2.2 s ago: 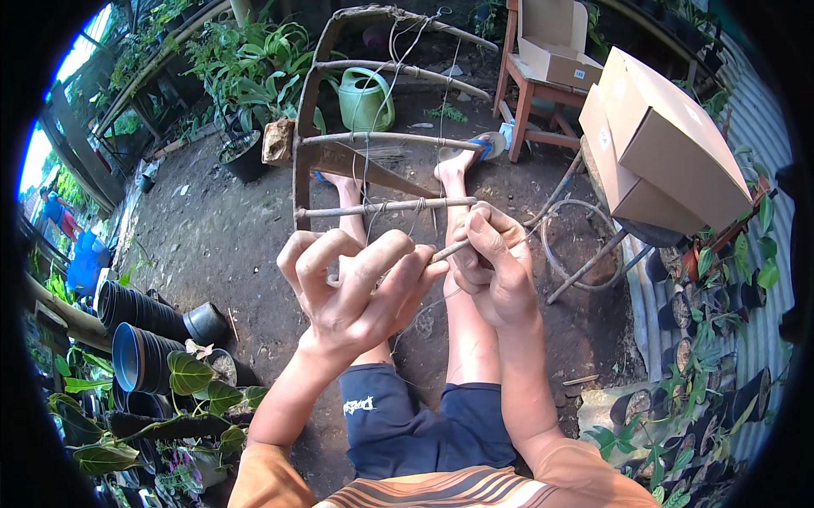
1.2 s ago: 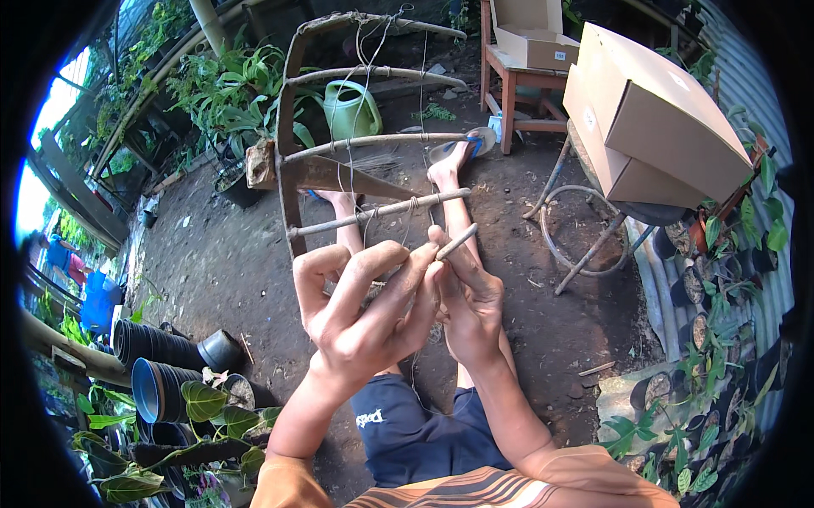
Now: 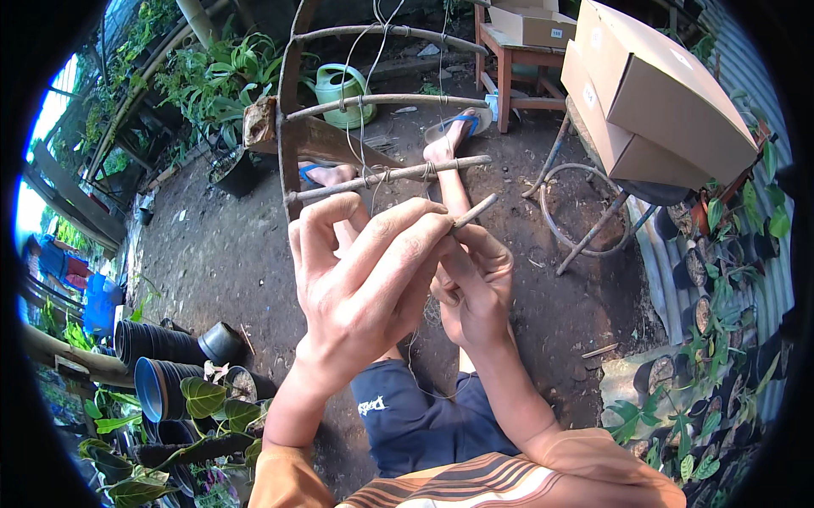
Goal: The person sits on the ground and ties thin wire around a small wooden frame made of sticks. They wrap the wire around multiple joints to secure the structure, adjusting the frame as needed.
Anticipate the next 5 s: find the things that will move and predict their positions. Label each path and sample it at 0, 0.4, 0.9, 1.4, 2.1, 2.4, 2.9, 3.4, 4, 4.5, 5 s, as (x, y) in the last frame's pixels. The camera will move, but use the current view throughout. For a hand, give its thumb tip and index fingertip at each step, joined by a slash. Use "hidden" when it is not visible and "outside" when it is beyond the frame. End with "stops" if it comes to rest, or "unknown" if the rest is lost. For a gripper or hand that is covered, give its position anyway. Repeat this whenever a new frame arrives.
wooden stick frame: (350, 102) (345, 101) (349, 126) (379, 134) (403, 112) (400, 110) (383, 126) (367, 125) (368, 125) (360, 117) (369, 80)
thin tying wire: (450, 226) (452, 217) (461, 211) (482, 200) (473, 198) (468, 200) (438, 205) (422, 203) (447, 201) (451, 189) (471, 130)
left hand: (426, 243)/(434, 224) (425, 239)/(437, 208) (425, 246)/(447, 213) (434, 235)/(472, 200) (447, 208)/(465, 188) (440, 214)/(458, 190) (424, 218)/(423, 199) (406, 204)/(413, 190) (419, 195)/(426, 187) (417, 185)/(419, 167) (451, 142)/(453, 137)
right hand: (443, 259)/(445, 226) (435, 247)/(437, 216) (442, 244)/(444, 215) (489, 217)/(466, 214) (473, 221)/(469, 193) (450, 219)/(460, 195) (436, 224)/(442, 199) (436, 236)/(438, 217) (460, 234)/(454, 221) (463, 220)/(467, 206) (502, 162)/(497, 140)

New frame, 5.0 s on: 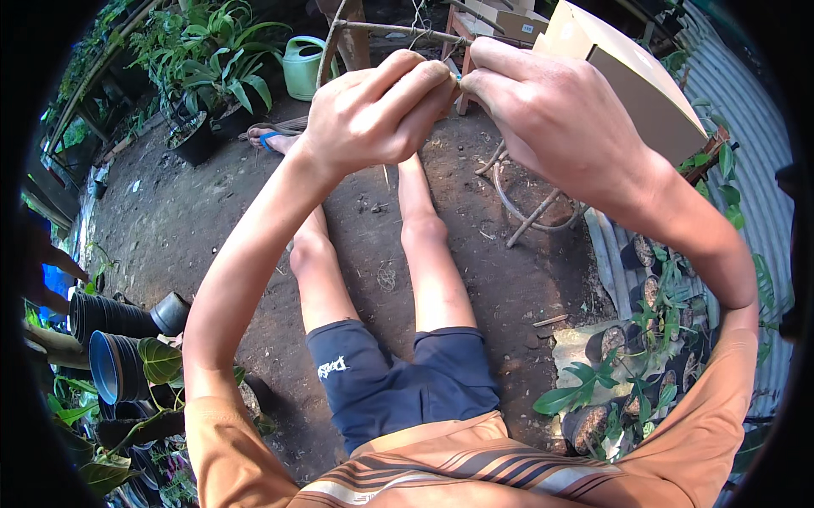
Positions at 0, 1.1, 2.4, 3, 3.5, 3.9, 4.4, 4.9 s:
wooden stick frame: (375, 30) (374, 44) (329, 42) (339, 54) (373, 53) (397, 65) (384, 83) (372, 90)
thin tying wire: (457, 80) (441, 111) (386, 131) (406, 163) (448, 164) (462, 148) (454, 160) (438, 168)
left hand: (435, 91)/(440, 85) (420, 154)/(439, 119) (368, 129)/(372, 106) (382, 151)/(390, 127) (411, 158)/(424, 138) (439, 183)/(435, 166) (425, 205)/(424, 195) (413, 211)/(413, 202)
right hand: (481, 106)/(479, 88) (455, 104)/(458, 86) (383, 162)/(379, 144) (411, 195)/(403, 182) (473, 183)/(468, 176) (481, 133)/(484, 121) (486, 137)/(483, 120) (472, 143)/(474, 124)

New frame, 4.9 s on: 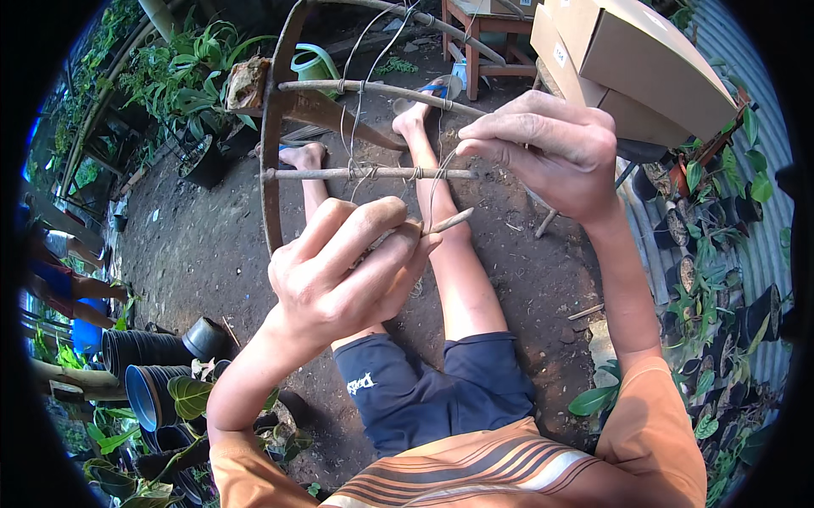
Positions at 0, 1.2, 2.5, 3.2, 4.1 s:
wooden stick frame: (343, 108) (355, 118) (318, 111) (338, 120) (320, 132)
thin tying wire: (435, 187) (462, 187) (434, 205) (434, 222) (421, 168)
left hand: (414, 238)/(409, 232) (398, 292)/(442, 228) (392, 241)/(403, 203) (407, 256)/(421, 234) (412, 255)/(420, 222)
right hand: (472, 149)/(470, 128) (428, 131)/(428, 122) (472, 220)/(455, 199) (481, 252)/(447, 227) (422, 127)/(388, 64)

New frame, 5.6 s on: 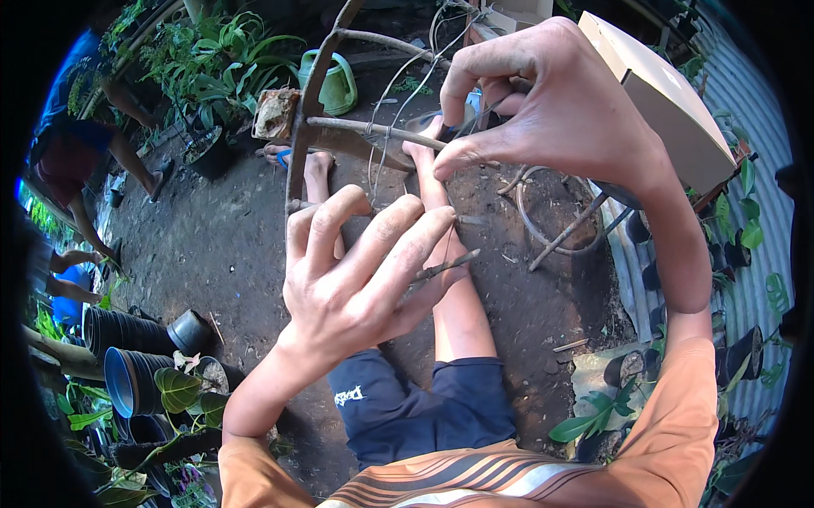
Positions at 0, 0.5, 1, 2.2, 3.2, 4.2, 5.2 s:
wooden stick frame: (362, 128) (385, 129) (405, 132) (405, 121) (316, 93) (337, 75) (374, 45)
thin tying wire: (448, 203) (471, 225) (502, 135) (435, 184) (397, 179) (413, 185) (447, 203)
left hand: (436, 267)/(433, 214) (448, 268)/(448, 208) (459, 272)/(462, 207) (472, 275)/(482, 218) (395, 209)/(373, 145) (417, 187)/(397, 130) (432, 136)/(449, 98)
right hand: (445, 160)/(457, 110) (460, 144)/(471, 100) (575, 174)/(586, 142) (494, 165)/(488, 155) (393, 191)/(385, 177) (402, 246)/(401, 215) (466, 219)/(471, 184)

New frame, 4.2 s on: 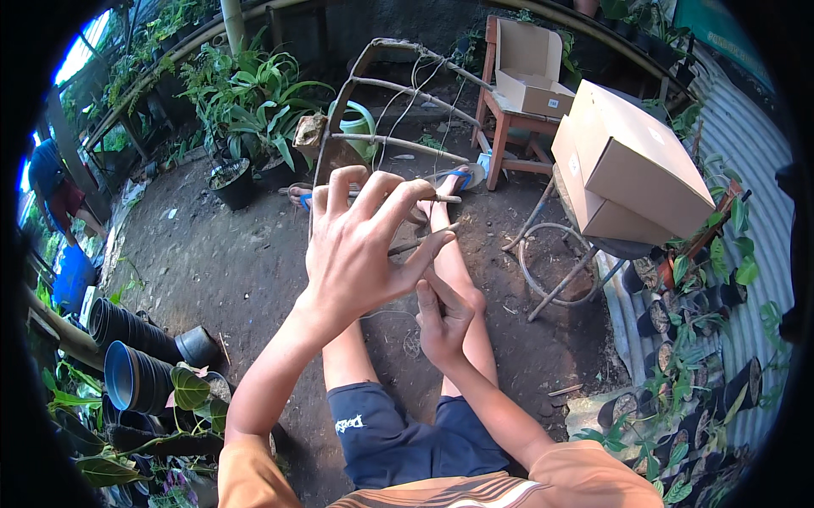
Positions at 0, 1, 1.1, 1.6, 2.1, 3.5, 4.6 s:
wooden stick frame: (382, 141) (411, 120) (414, 121) (457, 124) (472, 139) (461, 137) (398, 117)
thin tying wire: (430, 235) (458, 251) (470, 219) (527, 192) (546, 201) (520, 217) (500, 188)
left hand: (435, 236)/(424, 190) (450, 197)/(465, 167) (457, 194)/(468, 165) (509, 198)/(515, 160) (525, 210)/(525, 169) (509, 197)/(511, 185) (446, 162)/(451, 153)
right hand: (417, 285)/(418, 260) (472, 265)/(478, 236) (511, 249)/(515, 223) (536, 210)/(529, 187) (531, 198)/(532, 202) (532, 218)/(543, 220) (542, 224)/(521, 235)

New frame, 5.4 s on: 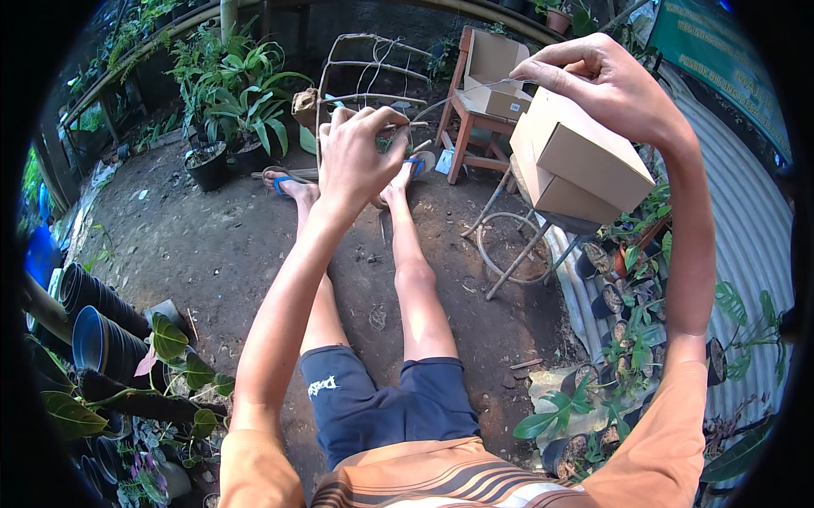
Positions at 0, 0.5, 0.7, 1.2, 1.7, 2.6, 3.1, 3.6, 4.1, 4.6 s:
wooden stick frame: (362, 98) (365, 109) (357, 107) (376, 130) (377, 140) (386, 137) (392, 151) (386, 137) (377, 137) (375, 124)
thin tying wire: (458, 95) (446, 134) (447, 130) (428, 145) (426, 152) (434, 127) (453, 132) (434, 161) (433, 126) (430, 165)
left hand: (403, 134)/(402, 124) (416, 145)/(408, 137) (413, 143)/(404, 136) (410, 184)/(413, 173) (410, 201)/(416, 187) (426, 195)/(430, 142) (436, 210)/(441, 156) (431, 194)/(435, 141) (430, 195)/(427, 137) (423, 183)/(423, 127)
right hand: (526, 76)/(518, 78) (457, 163)/(462, 134) (490, 149)/(489, 142) (447, 109)/(443, 102) (440, 117)/(441, 116) (444, 115)/(447, 102) (473, 104)/(472, 91) (460, 128)/(453, 111) (421, 129)/(394, 122) (447, 204)/(433, 183)

